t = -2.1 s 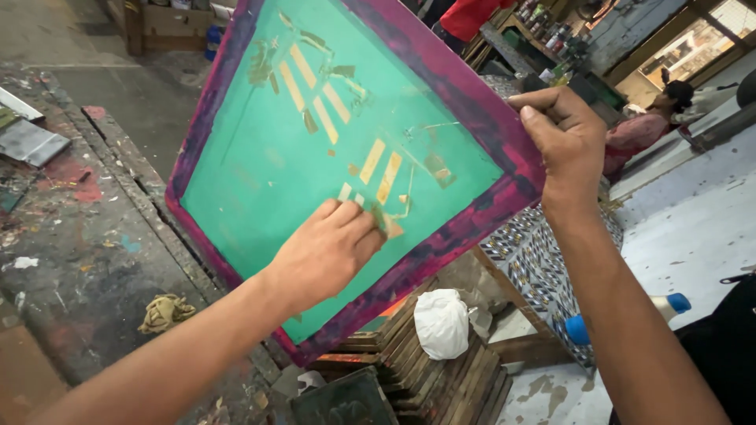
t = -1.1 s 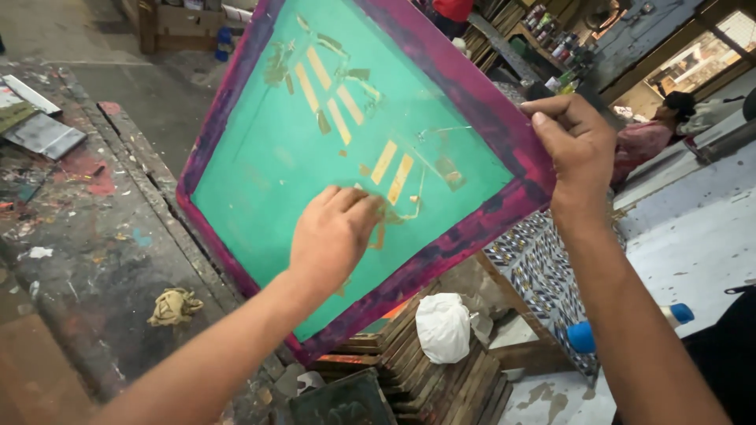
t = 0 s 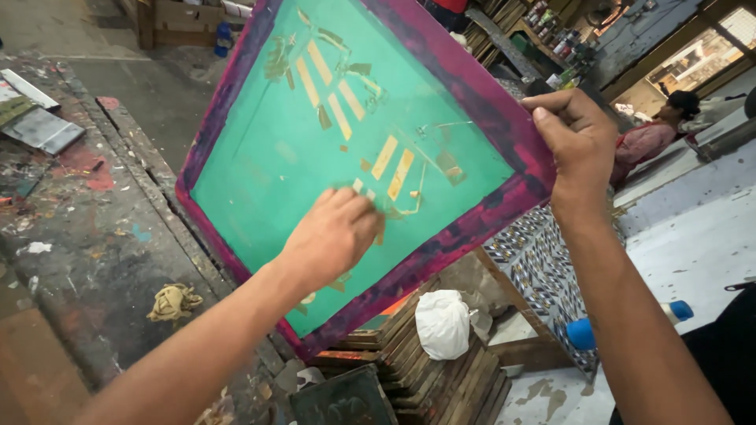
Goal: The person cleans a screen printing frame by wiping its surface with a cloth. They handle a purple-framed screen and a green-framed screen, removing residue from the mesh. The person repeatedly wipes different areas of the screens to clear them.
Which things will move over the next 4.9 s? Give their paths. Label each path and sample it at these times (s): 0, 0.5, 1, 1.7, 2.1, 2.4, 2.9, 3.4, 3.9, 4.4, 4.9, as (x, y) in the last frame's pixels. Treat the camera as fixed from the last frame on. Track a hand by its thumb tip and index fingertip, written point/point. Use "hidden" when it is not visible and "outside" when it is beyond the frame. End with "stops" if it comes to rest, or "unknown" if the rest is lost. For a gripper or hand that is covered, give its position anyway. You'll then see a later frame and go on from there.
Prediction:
purple-framed green printing screen: (351, 156) (348, 158) (334, 169) (335, 165) (344, 161) (342, 159) (341, 156) (337, 157) (337, 160) (331, 157) (330, 158)
left hand: (372, 233)/(376, 224) (322, 284)/(335, 266) (353, 245)/(355, 212) (296, 277)/(300, 266) (349, 242)/(346, 221) (337, 239)/(347, 221) (356, 222)/(358, 206) (350, 228)/(348, 211) (318, 258)/(319, 246) (345, 247)/(340, 239) (301, 219)/(296, 212)
right hand: (540, 110)/(528, 104) (540, 111)/(532, 105) (495, 109)/(485, 97) (512, 110)/(504, 99) (533, 109)/(525, 101) (531, 107)/(523, 100) stops

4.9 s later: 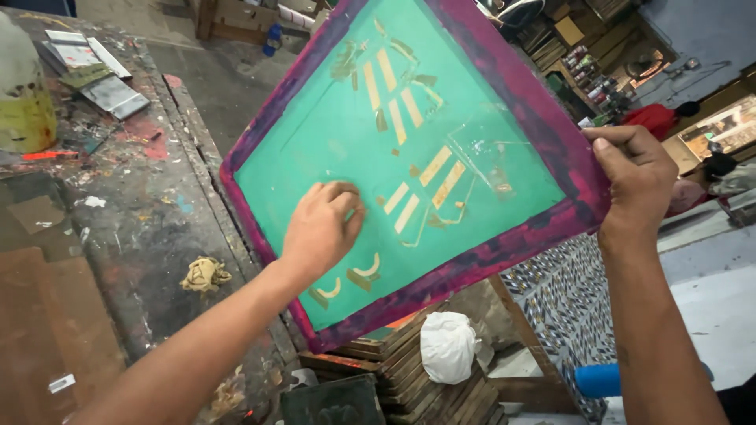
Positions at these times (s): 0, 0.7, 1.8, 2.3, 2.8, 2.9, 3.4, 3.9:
left hand: (361, 214)/(358, 207) (369, 211)/(379, 196) (373, 199)/(370, 195) (231, 382)/(226, 381) (219, 403)/(217, 402) (211, 404)/(209, 400) (388, 163)/(388, 152) (396, 162)/(397, 155)

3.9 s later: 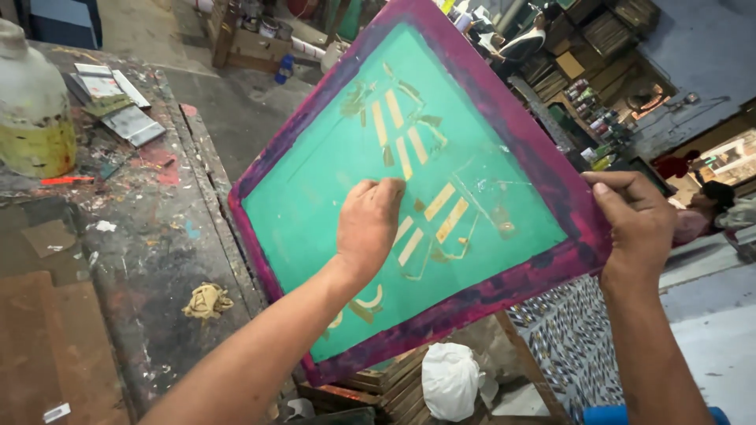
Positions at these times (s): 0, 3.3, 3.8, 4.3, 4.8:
left hand: (399, 195)/(400, 189) (205, 406)/(201, 404) (367, 160)/(357, 131) (371, 163)/(354, 133) (369, 167)/(355, 139)
right hand: (598, 185)/(591, 177) (562, 195)/(552, 182) (597, 194)/(591, 184) stops

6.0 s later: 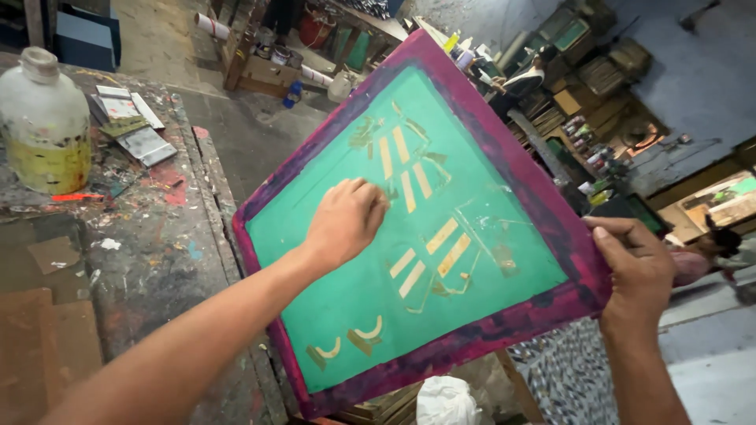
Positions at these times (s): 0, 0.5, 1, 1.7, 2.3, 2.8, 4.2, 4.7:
left hand: (382, 203)/(376, 204) outside (192, 408)/(189, 408) (358, 140)/(355, 114) (367, 155)/(361, 129) (365, 160)/(359, 137) outside (301, 353)/(299, 333)

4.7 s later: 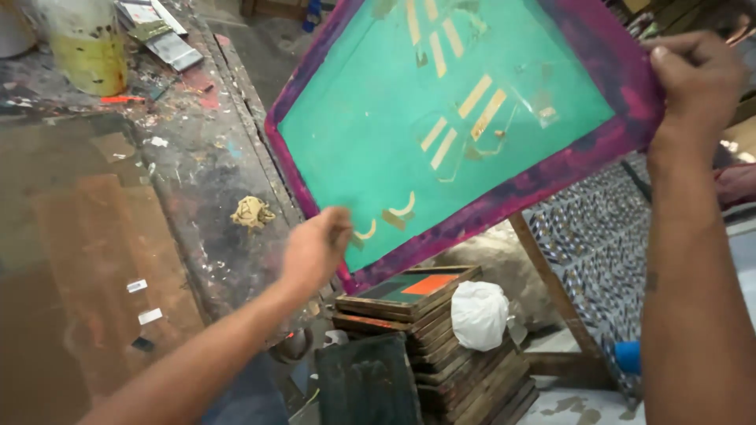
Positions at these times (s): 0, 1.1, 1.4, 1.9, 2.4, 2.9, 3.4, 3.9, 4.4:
left hand: (347, 233)/(344, 215) (381, 217)/(373, 203) (387, 215)/(384, 212) (397, 247)/(390, 243) (332, 261)/(328, 260) (405, 227)/(400, 226) (414, 222)/(412, 218) (412, 221)/(418, 211) (396, 223)/(410, 213)
right hand: (659, 60)/(651, 47) (659, 62)/(655, 53) (657, 61)/(652, 52) (656, 62)/(650, 56) (676, 60)/(675, 50) (666, 66)/(661, 54) stops

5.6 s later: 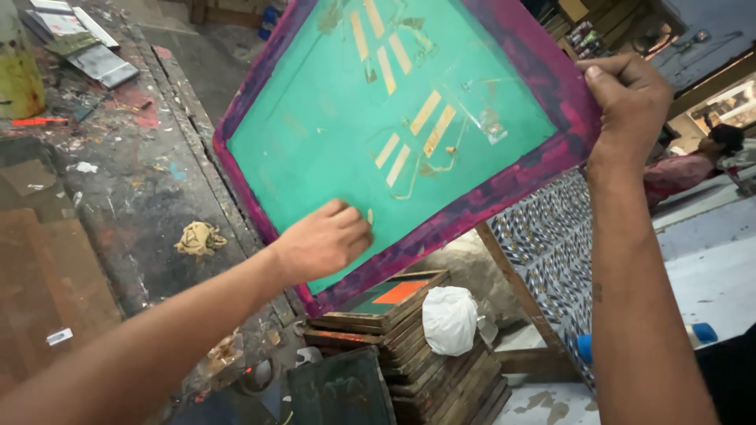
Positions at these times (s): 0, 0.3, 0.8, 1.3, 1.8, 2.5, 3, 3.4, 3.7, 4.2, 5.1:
left hand: (354, 251)/(364, 237) (352, 249)/(355, 239) (234, 361)/(224, 357) (205, 334)/(205, 331) (294, 268)/(282, 247) (302, 263)/(294, 256) (301, 261)/(293, 252) (299, 257)/(294, 255) (307, 282)/(301, 278) (288, 277)/(280, 269) (311, 327)/(302, 324)
right hand: (591, 73)/(585, 67) (593, 74)/(589, 66) (583, 79)/(577, 75) (590, 75)/(586, 71) (578, 81)/(571, 73) (580, 74)/(576, 66) (582, 76)/(575, 71) (580, 80)/(573, 67) (579, 84)/(575, 70) (582, 85)/(579, 74) (578, 80)/(573, 73)

